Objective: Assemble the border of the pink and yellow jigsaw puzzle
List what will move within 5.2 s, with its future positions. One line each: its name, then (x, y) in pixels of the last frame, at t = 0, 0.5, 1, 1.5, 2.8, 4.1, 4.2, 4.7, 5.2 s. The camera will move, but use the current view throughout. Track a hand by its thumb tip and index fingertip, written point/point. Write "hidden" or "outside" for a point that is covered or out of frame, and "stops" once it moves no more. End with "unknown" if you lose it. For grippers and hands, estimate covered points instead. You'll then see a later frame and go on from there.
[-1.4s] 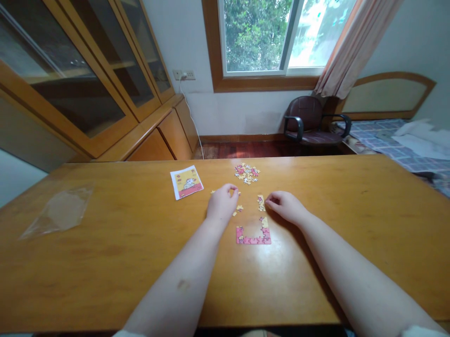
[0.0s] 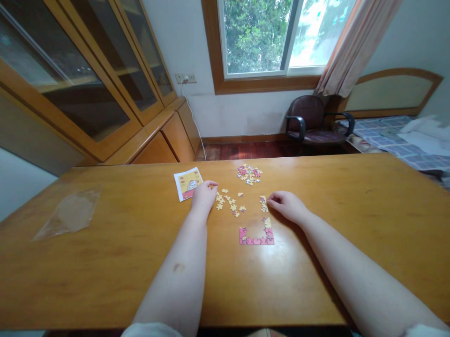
yellow puzzle piece with pink marking: (236, 213) (236, 213) (236, 213) (235, 214) (239, 221) (242, 226) stops
yellow puzzle edge piece: (233, 207) (233, 207) (233, 208) (234, 207) (236, 212) (248, 214) (248, 213) (249, 211) (258, 208)
left hand: (215, 188)/(217, 187) (229, 200)/(234, 200) (229, 209)/(238, 206) (232, 208)/(234, 206) (232, 215)/(233, 213) (246, 215)/(251, 211) (247, 215)/(250, 212) (249, 214)/(248, 210) (256, 205)/(257, 204)
right hand: (269, 202)/(269, 205) (268, 200)/(269, 203) (268, 200)/(269, 203) (268, 200)/(268, 203) (267, 200)/(268, 204) (260, 208)/(259, 211) (263, 203)/(263, 207) (264, 201)/(264, 204) (262, 208)/(260, 206)

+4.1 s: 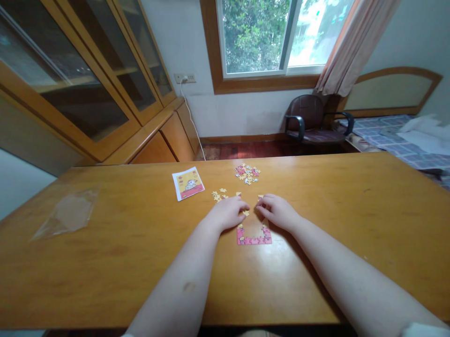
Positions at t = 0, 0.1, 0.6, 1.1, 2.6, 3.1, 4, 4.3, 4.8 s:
yellow puzzle edge piece: (246, 213) (246, 212) (247, 210) (256, 208) (264, 214) stops
left hand: (244, 215)/(250, 211) (245, 214)/(248, 212) (247, 214)/(247, 209) (254, 204)/(255, 204) (261, 218)/(261, 208) (265, 227)/(263, 204) (261, 216)/(265, 214) stops
right hand: (258, 208)/(257, 211) (261, 203)/(261, 207) (262, 201)/(262, 204) (260, 208)/(258, 205) (269, 215)/(267, 213) (267, 207)/(267, 206) stops

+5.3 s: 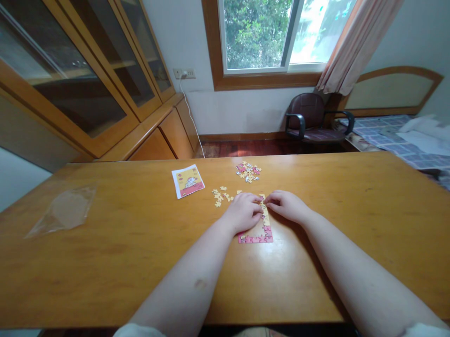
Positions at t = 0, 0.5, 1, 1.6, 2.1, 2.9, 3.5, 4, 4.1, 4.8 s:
left hand: (261, 214)/(264, 215) (260, 211)/(265, 211) (260, 211)/(265, 210) (257, 212)/(263, 214) (258, 216)/(267, 217) (257, 209)/(262, 208) (262, 217)/(259, 213) (234, 187)/(233, 192) (235, 186)/(234, 194) (234, 201)/(237, 201)
right hand: (269, 205)/(266, 205) (266, 206)/(264, 204) (265, 207)/(266, 204) (267, 206)/(266, 203) (267, 206)/(266, 203) (268, 201)/(264, 197) stops

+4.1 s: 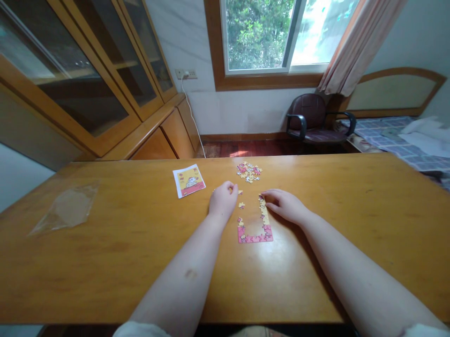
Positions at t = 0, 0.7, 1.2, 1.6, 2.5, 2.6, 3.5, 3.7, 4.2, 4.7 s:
left hand: (236, 186)/(234, 194) (234, 201)/(237, 201) (231, 212)/(245, 208) (236, 216)/(244, 214) (239, 217)/(240, 217) (240, 220)/(238, 218) (236, 217)/(234, 216) stops

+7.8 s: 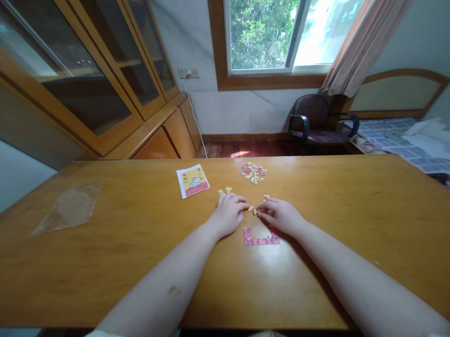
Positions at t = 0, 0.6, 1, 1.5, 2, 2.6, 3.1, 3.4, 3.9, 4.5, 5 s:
yellow puzzle corner piece: (251, 209) (253, 210) (253, 210) (254, 211) (254, 211) (254, 212) (254, 212) (254, 211) (254, 211) (245, 201) (244, 200)
right hand: (259, 214)/(258, 212) (258, 216)/(257, 213) (258, 217)/(257, 214) (258, 218)/(257, 215) (257, 218)/(256, 219) (257, 218)/(254, 219) (257, 218)/(255, 219) (256, 222)/(252, 220) (258, 217)/(257, 219) (263, 210)/(261, 213) (262, 210)/(261, 213)

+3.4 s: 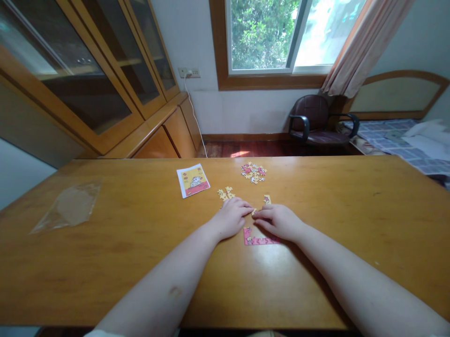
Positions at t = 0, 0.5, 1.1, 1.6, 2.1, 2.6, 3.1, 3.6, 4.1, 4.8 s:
yellow puzzle corner piece: (254, 211) (254, 211) (245, 201) stops
left hand: (243, 217)/(256, 213) (243, 217)/(256, 212) (239, 210)/(248, 207) (242, 211)/(250, 206) (241, 209)/(247, 207) (228, 196)/(233, 194) (215, 194)/(221, 190) (216, 196)/(221, 190) (216, 197)/(218, 194) (216, 201)/(215, 200)
right hand: (257, 222)/(252, 220) (258, 217)/(257, 219) (263, 210)/(261, 213) stops

